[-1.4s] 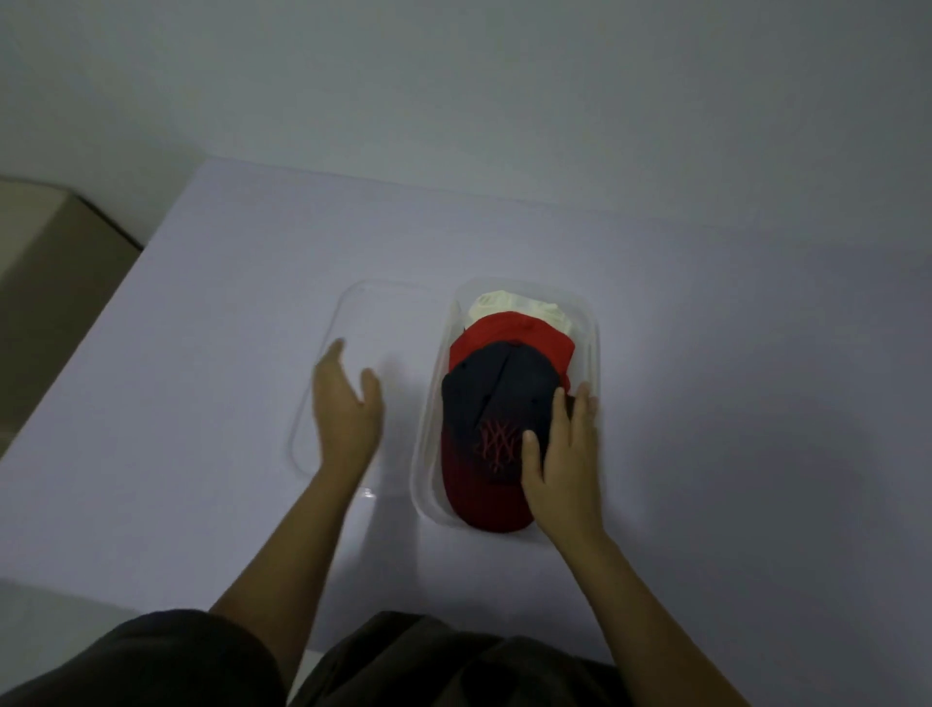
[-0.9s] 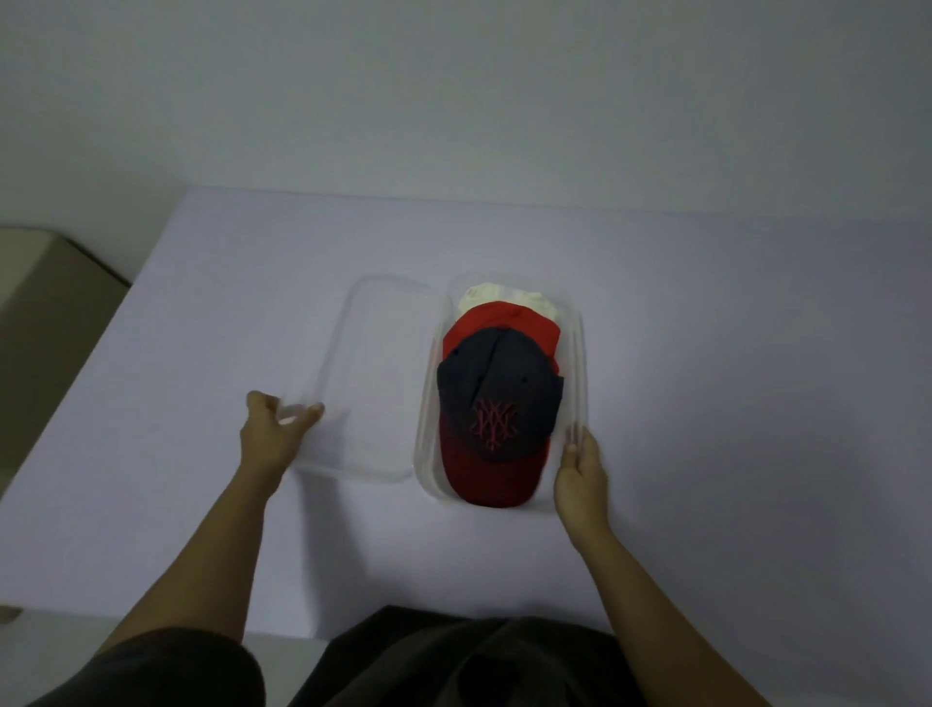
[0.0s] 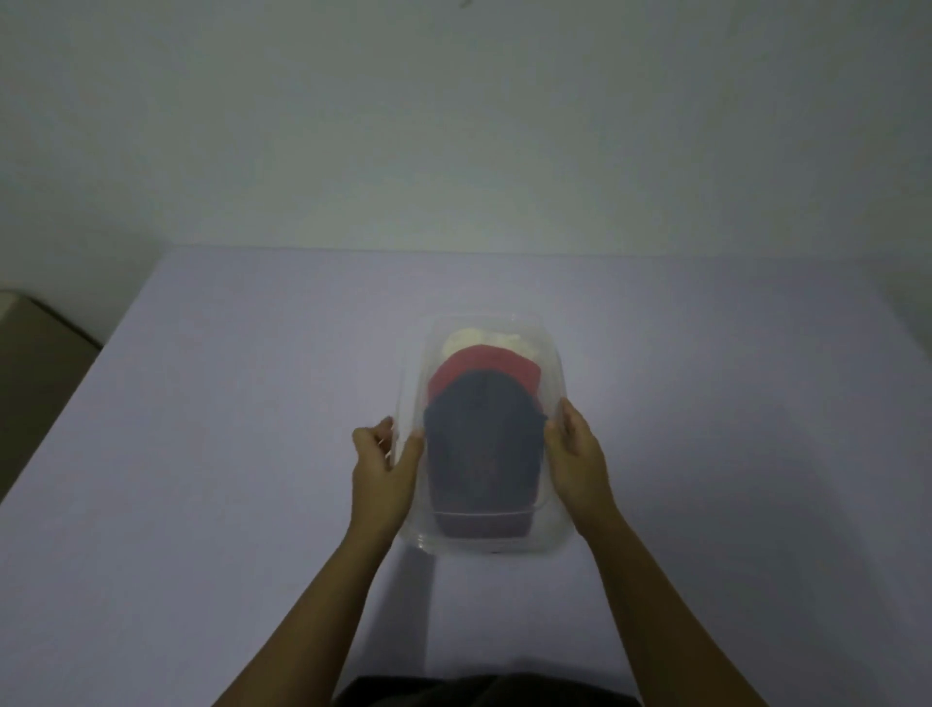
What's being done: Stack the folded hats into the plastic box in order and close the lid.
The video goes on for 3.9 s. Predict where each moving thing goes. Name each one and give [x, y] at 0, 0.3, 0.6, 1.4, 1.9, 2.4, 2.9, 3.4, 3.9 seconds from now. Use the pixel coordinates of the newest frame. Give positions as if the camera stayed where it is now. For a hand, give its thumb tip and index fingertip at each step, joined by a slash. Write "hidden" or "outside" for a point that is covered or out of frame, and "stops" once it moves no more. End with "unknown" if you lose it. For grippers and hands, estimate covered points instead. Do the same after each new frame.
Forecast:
clear plastic lid: [479, 415] [490, 422] [489, 422] [491, 428] [492, 431] [486, 436] [486, 432] [562, 315] [558, 282]
clear plastic box with hats: [486, 442] [486, 442] [486, 442] [486, 442] [486, 442] [486, 442] [486, 442] [563, 323] [560, 295]
left hand: [418, 433]/[394, 421] [430, 434]/[412, 406] [429, 436]/[411, 409] [433, 442]/[416, 411] [437, 445]/[419, 418] [477, 347]/[459, 318] [458, 336]/[435, 306] [524, 333]/[452, 333] [502, 278]/[469, 264]
right hand: [550, 418]/[558, 399] [560, 430]/[572, 407] [561, 432]/[571, 412] [556, 438]/[568, 416] [524, 438]/[569, 410] [526, 437]/[571, 409] [540, 434]/[562, 426] [597, 339]/[617, 356] [642, 295]/[676, 289]

